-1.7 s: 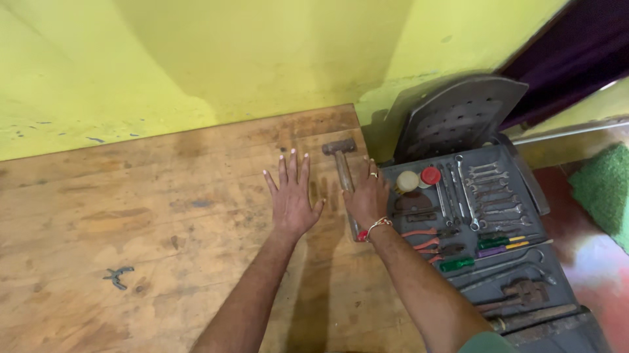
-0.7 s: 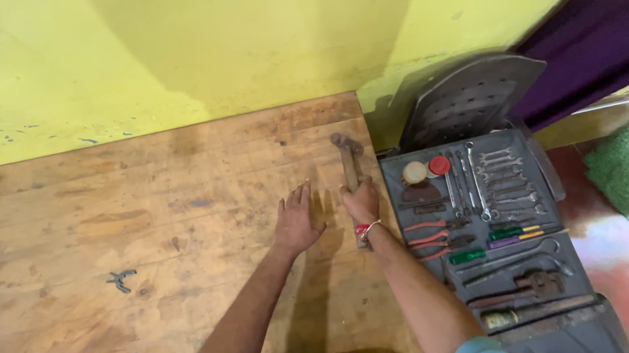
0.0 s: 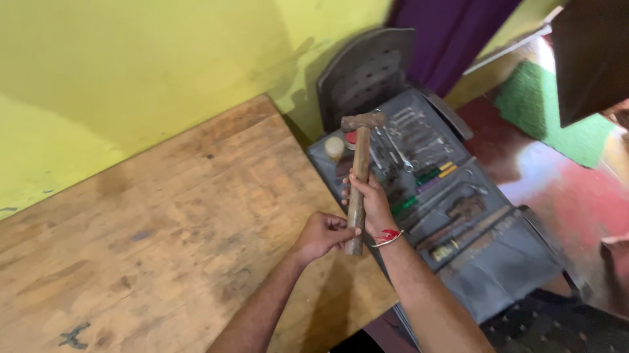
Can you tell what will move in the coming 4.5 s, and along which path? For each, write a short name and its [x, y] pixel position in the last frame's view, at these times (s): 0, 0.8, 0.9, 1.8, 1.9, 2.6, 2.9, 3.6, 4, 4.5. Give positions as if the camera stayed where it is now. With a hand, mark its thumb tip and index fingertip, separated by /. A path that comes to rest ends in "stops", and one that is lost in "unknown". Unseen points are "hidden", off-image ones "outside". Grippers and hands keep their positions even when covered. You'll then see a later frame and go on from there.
wooden-handled hammer: [360, 176] [483, 237] [491, 242] [502, 251] [506, 249] [501, 280] [501, 280] hidden hidden hidden
left hand: [357, 231]/[352, 235] [456, 282]/[445, 275] [468, 286]/[457, 277] [464, 275]/[466, 269] [470, 272]/[476, 254] [457, 207]/[483, 160] [401, 195]/[414, 138] [202, 245]/[141, 198] [107, 316]/[21, 284] outside
right hand: [353, 177]/[351, 171] [472, 228]/[478, 227] [483, 230]/[487, 232] [502, 240]/[523, 248] [502, 238]/[525, 246] [496, 204]/[556, 195] [466, 186]/[527, 165] [304, 197]/[336, 147] [209, 249]/[221, 193] [153, 292]/[151, 242]

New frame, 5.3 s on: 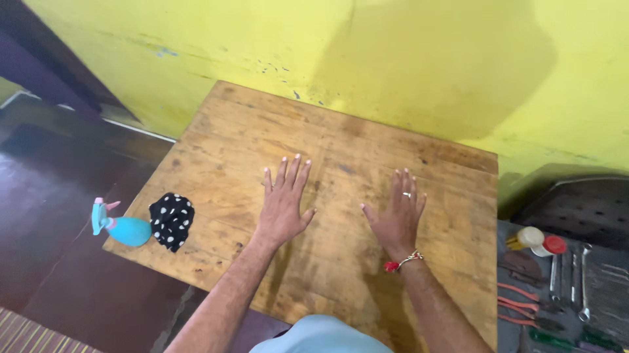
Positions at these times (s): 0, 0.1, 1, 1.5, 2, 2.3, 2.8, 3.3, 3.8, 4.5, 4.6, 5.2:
small folding multi-tool pliers: [276, 186] [276, 186] [276, 186] [276, 186] [280, 184] [289, 166] [332, 144] [366, 145] [376, 153] [364, 165] [363, 166] [352, 168]
left hand: [315, 210]/[307, 159] [304, 210]/[294, 159] [259, 188]/[251, 145] [251, 186]/[247, 149] [248, 189]/[243, 156] [260, 182]/[254, 158] [318, 157]/[320, 153] [346, 154]/[350, 153] [357, 164]/[361, 163] [347, 179]/[350, 176] [345, 177]/[348, 175] [329, 177]/[335, 172]
right hand: [362, 204]/[398, 169] [349, 203]/[382, 166] [298, 192]/[314, 164] [285, 183]/[287, 175] [287, 182]/[289, 181] [297, 170]/[300, 167] [340, 156]/[341, 155] [369, 163]/[371, 155] [384, 172]/[384, 164] [374, 183]/[373, 176] [371, 184]/[370, 174] [359, 186]/[360, 178]

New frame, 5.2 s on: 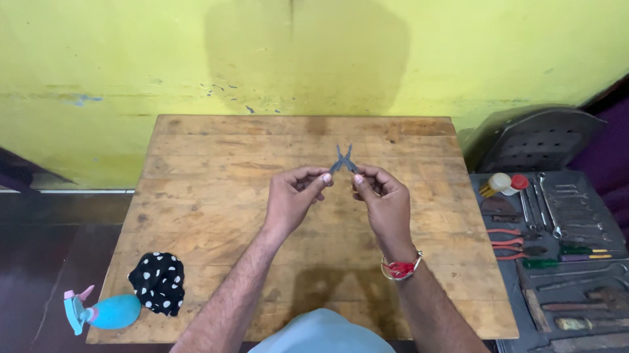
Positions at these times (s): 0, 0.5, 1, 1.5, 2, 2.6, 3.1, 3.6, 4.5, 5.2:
small folding multi-tool pliers: [344, 162] [329, 166] [327, 167] [319, 168] [323, 174] [330, 176] [332, 173] [334, 168] stops
left hand: [325, 177]/[328, 171] [316, 146]/[335, 147] [320, 150]/[337, 148] [315, 147]/[326, 152] [325, 156]/[335, 159] [338, 162]/[344, 162] [343, 163]/[338, 160] [335, 159]/[336, 155] [339, 161]/[334, 151] [335, 159]/[341, 159]
right hand: [357, 177]/[355, 169] [352, 179]/[348, 172] [349, 180]/[345, 172] [335, 192]/[338, 166] [346, 181]/[345, 168] [349, 174]/[345, 174] [345, 180]/[345, 165] [348, 174]/[347, 166] [353, 168]/[349, 163] [346, 171]/[345, 165]

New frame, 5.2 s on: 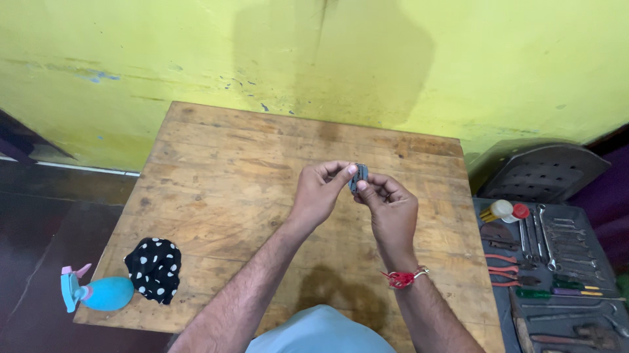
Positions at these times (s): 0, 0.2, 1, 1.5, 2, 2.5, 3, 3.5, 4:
small folding multi-tool pliers: [359, 177] [362, 178] [428, 200] [476, 227] [506, 258] [562, 283] [549, 294] [508, 306] [497, 305]
left hand: [352, 169]/[358, 170] [353, 172]/[357, 170] [400, 206]/[399, 197] [439, 232]/[439, 222] [469, 260]/[471, 251] [528, 285]/[537, 267] [524, 290]/[537, 283] [494, 301]/[500, 298] [488, 307]/[485, 307]
right hand: [362, 183]/[361, 176] [364, 183]/[364, 176] [414, 211]/[415, 197] [454, 237]/[455, 224] [491, 267]/[490, 254] [546, 296]/[542, 285] [539, 307]/[536, 301] [503, 319]/[503, 317] [492, 316]/[499, 315]

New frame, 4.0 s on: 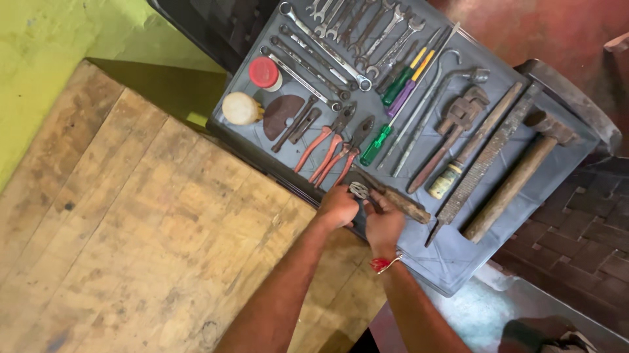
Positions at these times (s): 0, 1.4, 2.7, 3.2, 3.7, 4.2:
small folding multi-tool pliers: [359, 190] outside hidden hidden hidden hidden
left hand: [354, 202]/[355, 193] outside outside outside outside outside
right hand: [366, 201]/[372, 190] outside outside outside outside outside

